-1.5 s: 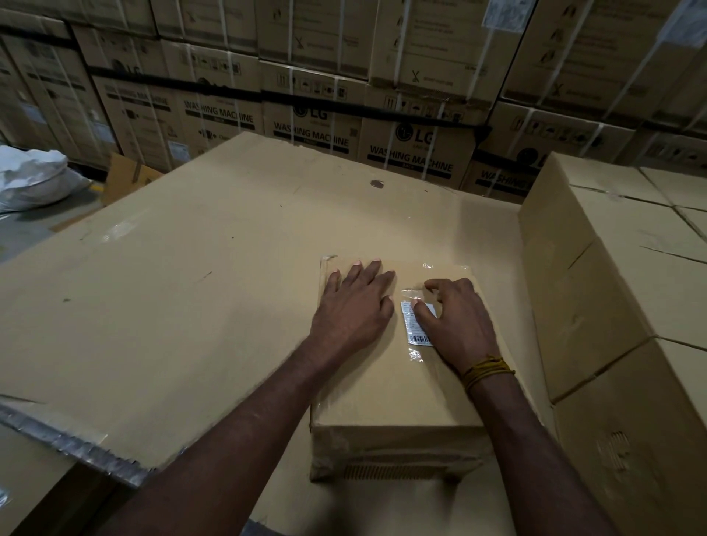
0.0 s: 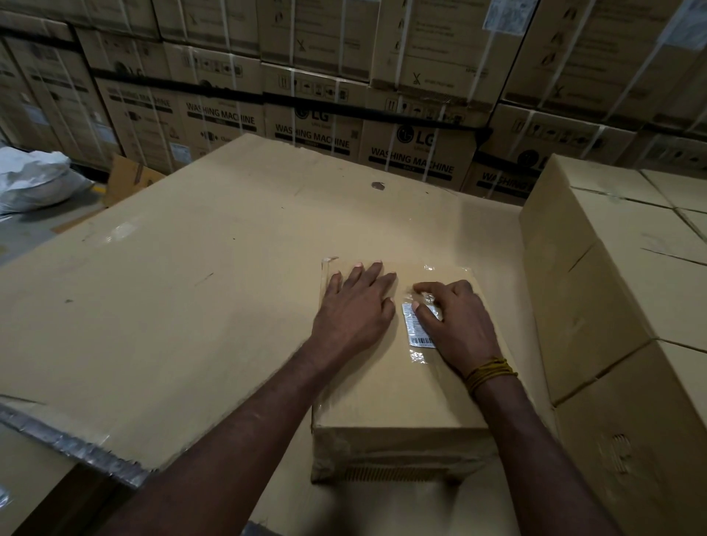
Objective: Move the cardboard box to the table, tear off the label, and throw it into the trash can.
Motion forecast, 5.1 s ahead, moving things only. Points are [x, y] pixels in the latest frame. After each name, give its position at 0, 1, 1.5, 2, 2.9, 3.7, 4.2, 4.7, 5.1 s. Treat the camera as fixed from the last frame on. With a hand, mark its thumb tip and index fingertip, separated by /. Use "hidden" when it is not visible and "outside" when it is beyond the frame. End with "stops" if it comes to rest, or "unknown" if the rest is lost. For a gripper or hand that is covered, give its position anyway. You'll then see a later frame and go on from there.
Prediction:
white barcode label with clear tape: [421, 325] [421, 325] [421, 325] [421, 325] [424, 324] [426, 322] [430, 323] [433, 317] [392, 277]
left hand: [387, 295]/[390, 266] [386, 295]/[392, 267] [387, 294]/[391, 267] [386, 295]/[391, 268] [406, 308]/[397, 271] [407, 304]/[395, 268] [420, 305]/[412, 304] [419, 297]/[422, 295] [378, 260]/[383, 246]
right hand: [417, 303]/[418, 286] [430, 302]/[425, 286] [428, 295]/[424, 289] [436, 298]/[430, 289] [440, 291]/[435, 290] [441, 288]/[438, 287] [441, 288]/[448, 276] [442, 317]/[464, 270] [404, 366]/[421, 324]

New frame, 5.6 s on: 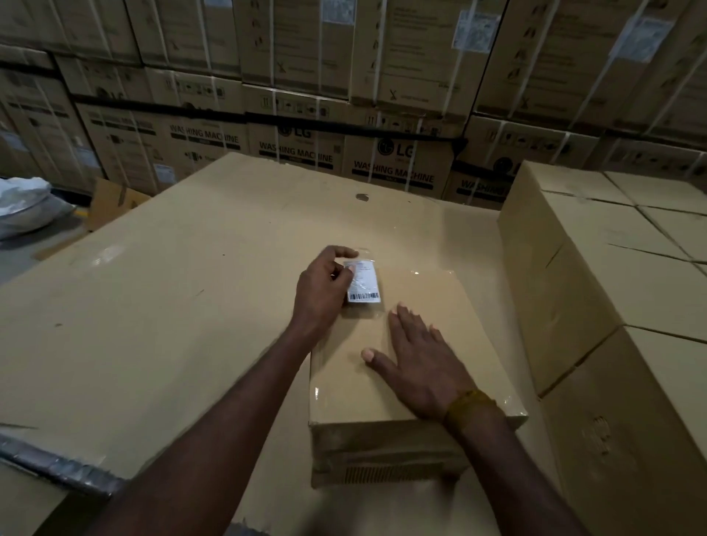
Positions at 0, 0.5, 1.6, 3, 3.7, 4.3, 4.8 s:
white barcode label with clear tape: [362, 282] [362, 282] [363, 288] [362, 297] stops
left hand: [348, 268]/[355, 255] [346, 274]/[356, 258] [346, 277]/[364, 260] [349, 277]/[368, 269] stops
right hand: [367, 350]/[393, 308] [370, 352]/[395, 311] [366, 380]/[390, 327] [364, 342]/[393, 303] [366, 394]/[388, 336] [365, 362]/[388, 316] [374, 366]/[399, 320]

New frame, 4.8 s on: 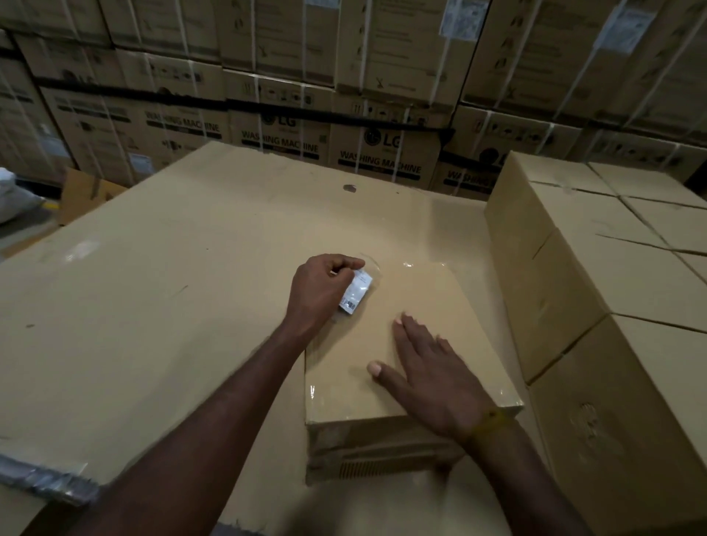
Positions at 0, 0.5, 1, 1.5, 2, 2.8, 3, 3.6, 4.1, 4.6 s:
small taped cardboard box: [397, 369] [397, 369] [397, 369] [397, 369] [397, 369] [397, 369] [397, 369] [397, 371] [398, 372] [401, 351]
white barcode label with clear tape: [356, 291] [358, 291] [357, 291] [357, 291] [356, 291] [356, 291] [357, 291] [358, 292] [362, 302] [385, 353]
left hand: [342, 271]/[361, 262] [343, 271]/[363, 263] [343, 270]/[361, 262] [343, 270]/[362, 262] [342, 270]/[360, 263] [342, 271]/[361, 263] [342, 273]/[362, 264] [342, 272]/[362, 263] [345, 284]/[369, 273] [372, 335]/[394, 319]
right hand: [372, 363]/[396, 314] [371, 362]/[391, 313] [367, 365]/[385, 316] [363, 370]/[379, 317] [363, 383]/[373, 325] [364, 341]/[372, 297] [392, 327]/[401, 294] [430, 305]/[449, 287] [429, 328]/[450, 300] [419, 395]/[430, 340]

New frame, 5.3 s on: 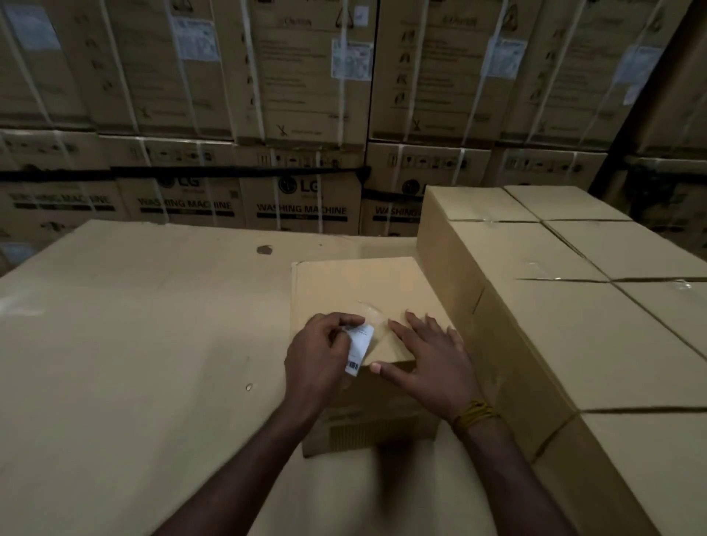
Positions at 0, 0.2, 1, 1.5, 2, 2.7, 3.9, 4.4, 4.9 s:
small taped cardboard box: [370, 351] [378, 309] [392, 244] [388, 238] stops
white barcode label with clear tape: [358, 347] [367, 296] [380, 211] [379, 329] outside outside outside outside hidden
left hand: [338, 328]/[359, 315] [360, 272]/[373, 265] [377, 200]/[386, 197] [380, 325]/[392, 312] outside outside outside outside outside
right hand: [378, 365]/[390, 315] [385, 298]/[398, 270] [396, 219]/[403, 208] [392, 323]/[391, 323] outside outside outside outside outside

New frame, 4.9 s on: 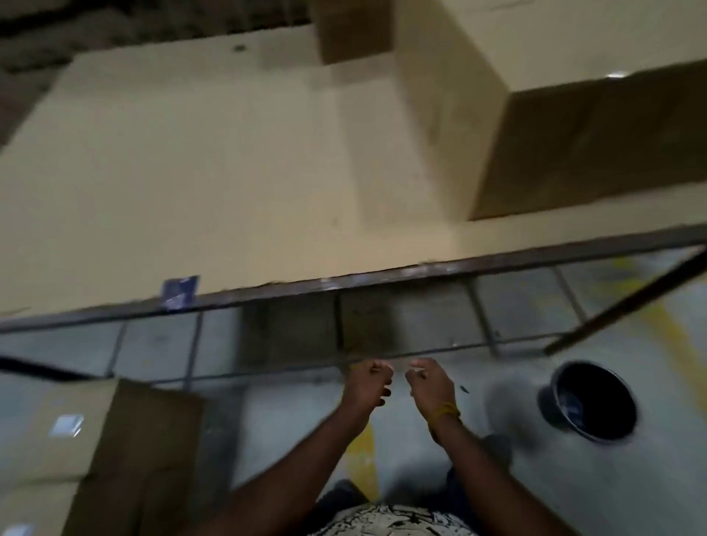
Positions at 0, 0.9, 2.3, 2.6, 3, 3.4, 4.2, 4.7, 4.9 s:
cardboard box with white label: [105, 437] [105, 437] [75, 441] [38, 444] outside outside [214, 158] [210, 146] [210, 146]
left hand: [389, 372]/[392, 377] [41, 473]/[52, 468] [17, 471]/[14, 495] outside outside outside [143, 117]/[131, 111] [166, 92]/[167, 74] [161, 83]/[167, 66]
right hand: [409, 375]/[407, 369] [67, 434]/[56, 435] [67, 419]/[61, 394] [23, 419]/[14, 393] outside outside [217, 102]/[237, 82] [199, 88]/[189, 82] [197, 90]/[193, 79]

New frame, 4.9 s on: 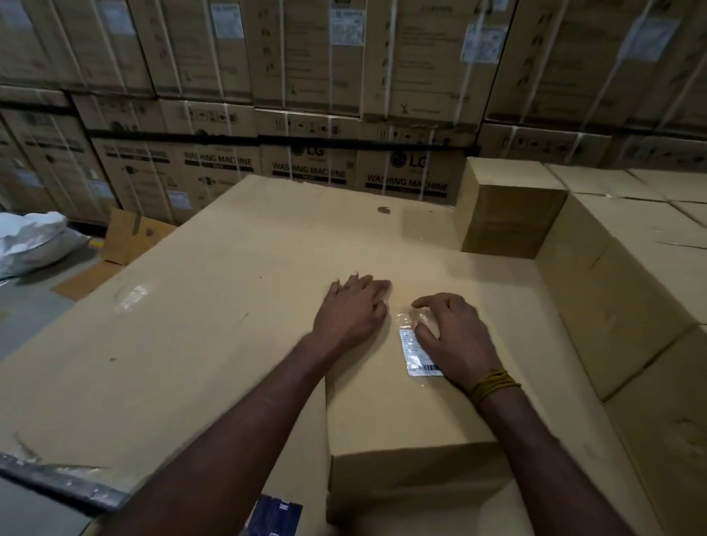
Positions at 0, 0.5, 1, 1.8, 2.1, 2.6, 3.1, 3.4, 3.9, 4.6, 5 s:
left hand: [380, 301]/[386, 280] [379, 298]/[381, 275] [379, 300]/[378, 286] [377, 297]/[380, 297] stops

